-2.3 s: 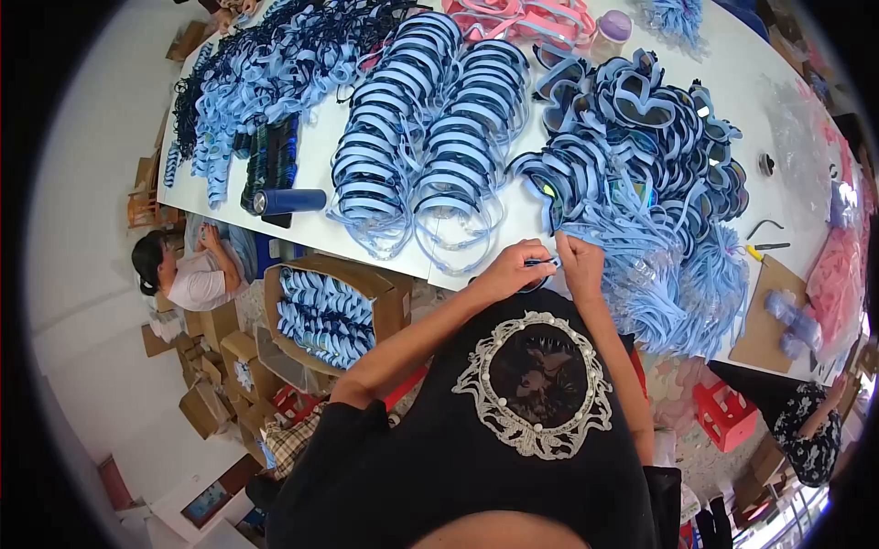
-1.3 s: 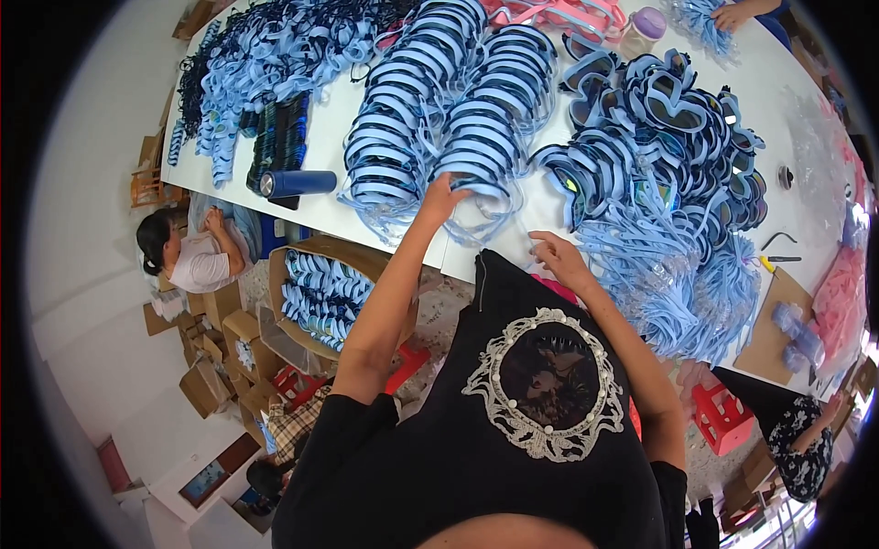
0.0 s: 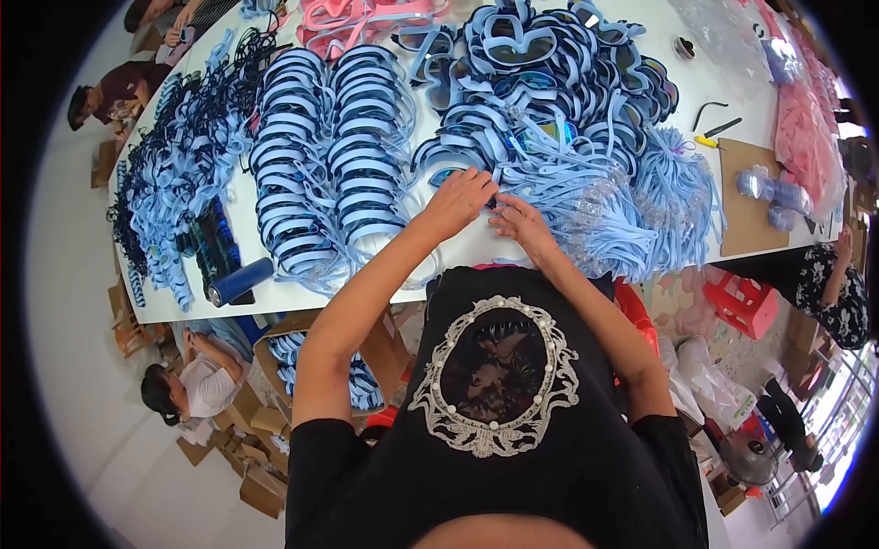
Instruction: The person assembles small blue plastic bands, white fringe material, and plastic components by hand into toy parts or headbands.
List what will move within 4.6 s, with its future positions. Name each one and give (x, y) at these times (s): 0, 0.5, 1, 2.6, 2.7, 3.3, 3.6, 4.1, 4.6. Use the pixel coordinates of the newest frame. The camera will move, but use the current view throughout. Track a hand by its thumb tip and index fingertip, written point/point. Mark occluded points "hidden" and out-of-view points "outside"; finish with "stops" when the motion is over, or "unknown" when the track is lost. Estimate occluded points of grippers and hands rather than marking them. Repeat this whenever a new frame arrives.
blue swim goggles: (453, 178) (451, 181) (420, 188) (485, 243) (488, 237) (402, 200) (359, 186) (338, 217) (484, 234)
light blue strap: hidden hidden (525, 154) (485, 205) (490, 199) (470, 239) (486, 187) (496, 178) (509, 220)
left hand: (478, 202)/(489, 192) (468, 206)/(482, 185) (434, 202)/(433, 189) (500, 243)/(490, 238) (498, 239)/(489, 235) (361, 160)/(381, 148) (300, 170)/(316, 168) (289, 202)/(301, 205) (483, 206)/(491, 213)
right hand: (505, 206)/(497, 198) (541, 151)/(543, 138) (536, 157)/(539, 151) (493, 195)/(500, 207) (492, 193)/(498, 205) (455, 245)/(449, 225) (536, 211)/(527, 185) (608, 176)/(606, 169) (518, 211)/(522, 210)

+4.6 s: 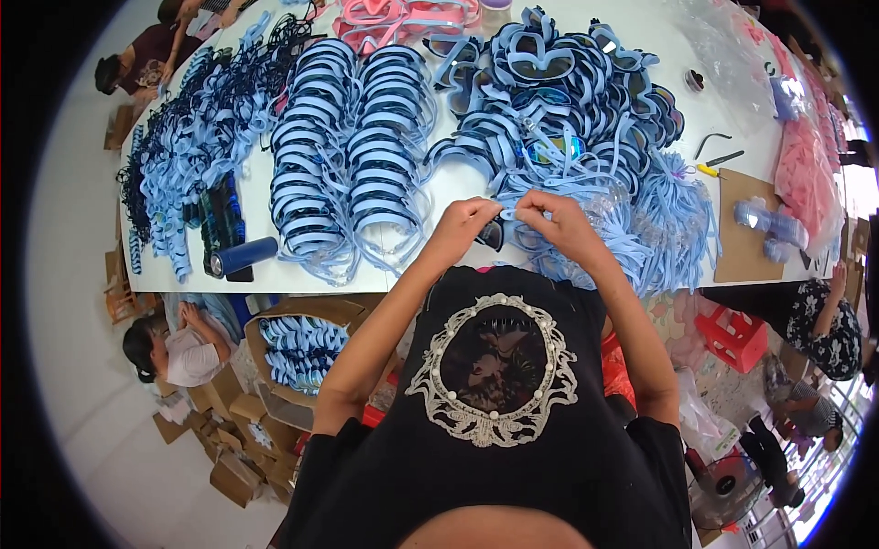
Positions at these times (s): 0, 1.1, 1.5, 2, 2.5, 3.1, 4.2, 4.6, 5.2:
blue swim goggles: (385, 220) (385, 220) (385, 220) (385, 220) (385, 220) (390, 194) (378, 196) stops
blue swim goggles: (489, 229) (480, 257) (432, 191) (389, 62) (395, 56) stops
blue swim goggles: (460, 154) (460, 154) (460, 154) (460, 154) (460, 154) (460, 154) (463, 163) (462, 174) (460, 172)
light blue strap: (514, 220) (487, 247) (449, 241) (407, 110) hidden hidden hidden hidden hidden
nested stack of blue goggles: (383, 178) (383, 178) (383, 178) (383, 178) (383, 178) (379, 157) stops
left hand: (491, 204)/(497, 213) (477, 239)/(487, 239) (401, 223)/(409, 210) (354, 77)/(364, 81) (383, 225)/(401, 246) (372, 177)/(393, 188) (426, 170)/(430, 162) (480, 197)/(490, 173) (476, 200)/(491, 183)
right hand: (522, 211)/(526, 212) (487, 209)/(493, 233) (471, 174)/(463, 189) (431, 99)/(431, 88) (425, 80)/(423, 61) (408, 115)/(393, 100) (492, 190)/(496, 176) (503, 213)/(499, 197) (564, 186)/(565, 177)

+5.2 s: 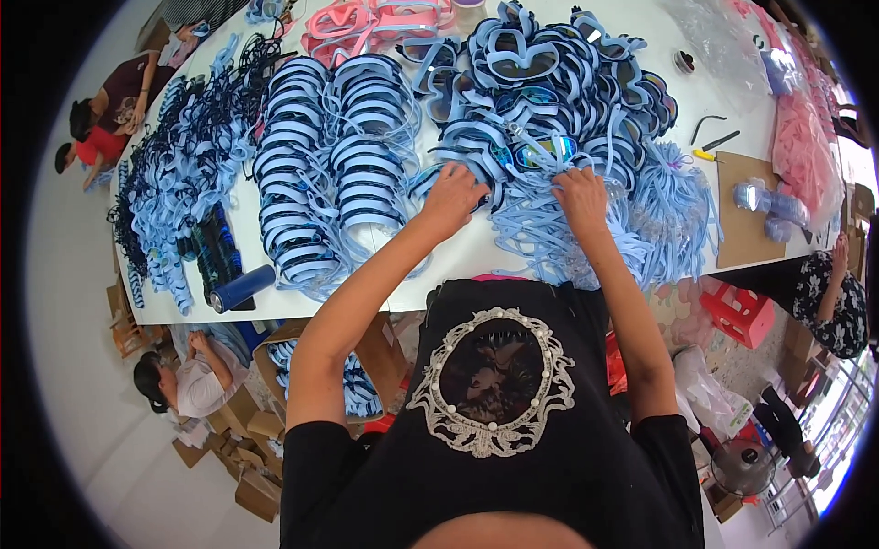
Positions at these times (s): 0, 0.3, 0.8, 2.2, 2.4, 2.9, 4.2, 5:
blue swim goggles: (448, 185) (444, 192) (473, 208) (446, 229) (427, 234) (328, 231) (311, 239) (342, 235)
light blue strap: (547, 159) (550, 163) (521, 207) (499, 250) (489, 251) (479, 207) (463, 201) (487, 190)
left hand: (467, 211)/(481, 192) (461, 212)/(470, 194) (491, 219)/(492, 203) (413, 196)/(442, 186) (390, 193)/(407, 188) (286, 203)/(297, 202) (268, 234)/(276, 224) (294, 228)/(302, 223)
right hand: (556, 188)/(557, 179) (561, 190)/(565, 186) (518, 209)/(519, 204) (488, 257)/(484, 247) (482, 263)/(480, 252) (599, 218)/(600, 213) (578, 188)/(576, 188) (604, 173)/(596, 157)

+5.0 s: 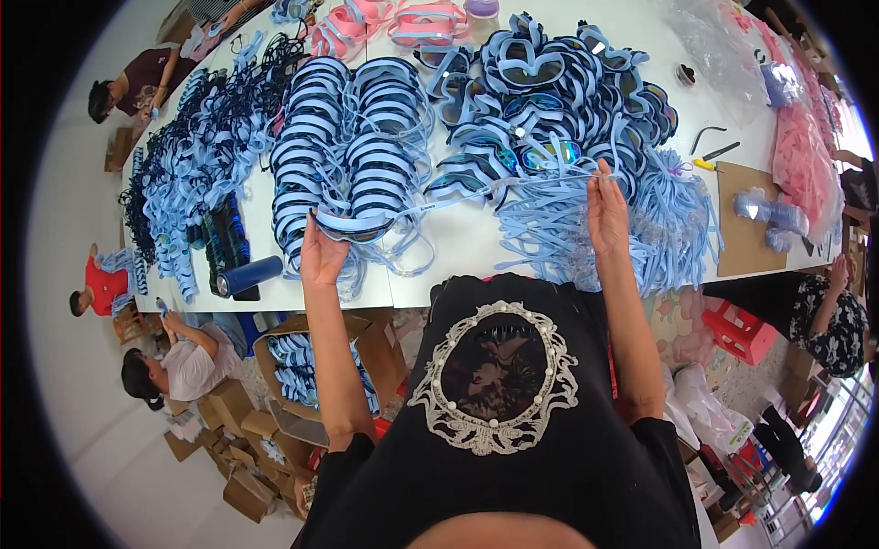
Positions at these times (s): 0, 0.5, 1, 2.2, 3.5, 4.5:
blue swim goggles: (353, 225) (357, 225) (428, 234) (461, 263) (390, 218) (387, 225)
blue swim goggles: (463, 181) (463, 181) (463, 181) (463, 181) (463, 181) (453, 198)
light blue strap: (494, 187) (496, 192) (503, 211) (484, 255) (411, 278) hidden
left hand: (307, 214)/(315, 210) (312, 213)/(319, 208) (420, 214)/(427, 217) (447, 237)/(459, 225) (369, 231)/(361, 222) (477, 207)/(479, 191)
right hand: (606, 176)/(600, 161) (614, 174)/(605, 160) (571, 171)/(562, 164) (475, 221)/(481, 247) (432, 332)/(441, 332) (552, 210)/(547, 202)

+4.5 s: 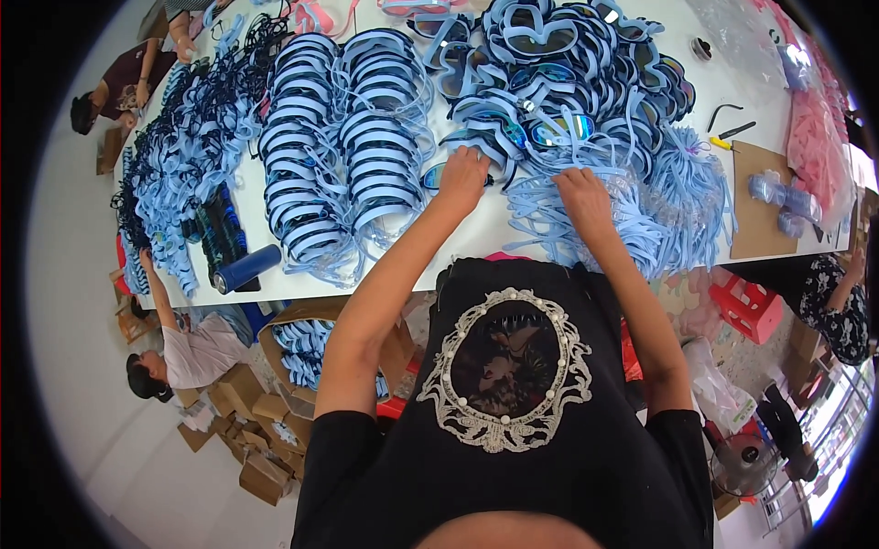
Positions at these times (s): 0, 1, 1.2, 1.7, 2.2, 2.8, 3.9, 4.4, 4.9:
blue swim goggles: (456, 176) (490, 198) (491, 215) (501, 229) (452, 195) (303, 196) (487, 256) (437, 259) (392, 229)
light blue strap: (560, 167) (522, 195) (519, 202) (511, 195) (504, 225) (481, 180) (501, 225) (456, 245) (411, 274)
left hand: (482, 185)/(484, 168) (505, 211)/(502, 194) (503, 209)/(499, 207) (510, 220)/(508, 223) (417, 153)/(444, 151) (252, 185)/(263, 179) (501, 247)/(500, 242) (443, 251)/(450, 235) (383, 239)/(384, 224)
right hand: (563, 188)/(558, 180) (519, 195)/(527, 193) (514, 204)/(523, 200) (509, 188)/(518, 203) (491, 238)/(485, 218) (598, 190)/(589, 177) (505, 239)/(520, 232) (449, 214)/(459, 236) (426, 222)/(422, 233)

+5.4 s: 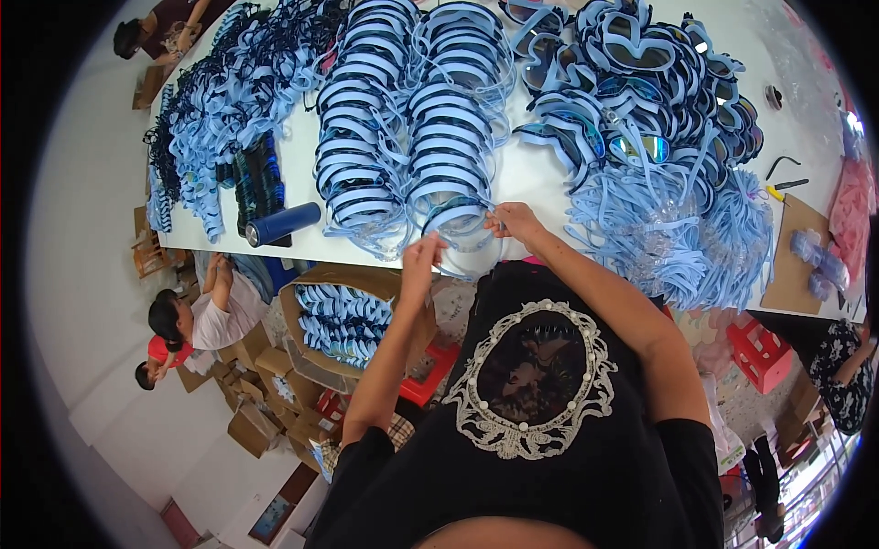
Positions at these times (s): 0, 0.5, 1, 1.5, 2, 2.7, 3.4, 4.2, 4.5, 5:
blue swim goggles: (456, 214) (445, 162) (447, 188) stops
blue swim goggles: (551, 141) (551, 141) (551, 141) (571, 134) (564, 141) (533, 121) (552, 218) (556, 246) (553, 234) (504, 179)
light blue strap: (464, 264) (464, 221) (456, 234) hidden hidden hidden hidden hidden hidden hidden
light blue strap: hidden hidden hidden hidden hidden (622, 148) (593, 220) (583, 207) (574, 222) (563, 216)
left hand: (433, 231)/(445, 237) (415, 157)/(435, 164) (429, 198)/(436, 200) (562, 128)/(568, 126) (575, 162)/(593, 146) (560, 140)/(560, 130) (565, 223)/(568, 209) (577, 243)/(572, 242) (554, 216)/(552, 214) (463, 144)/(485, 137)
right hand: (490, 209)/(484, 217) (487, 183)/(479, 186) (539, 201)/(532, 198) (594, 164)/(602, 156) (591, 169)/(597, 156) (623, 152)/(624, 146) (584, 222)/(585, 211) (570, 206)/(578, 206) (574, 207)/(572, 215) (549, 221)/(547, 214)

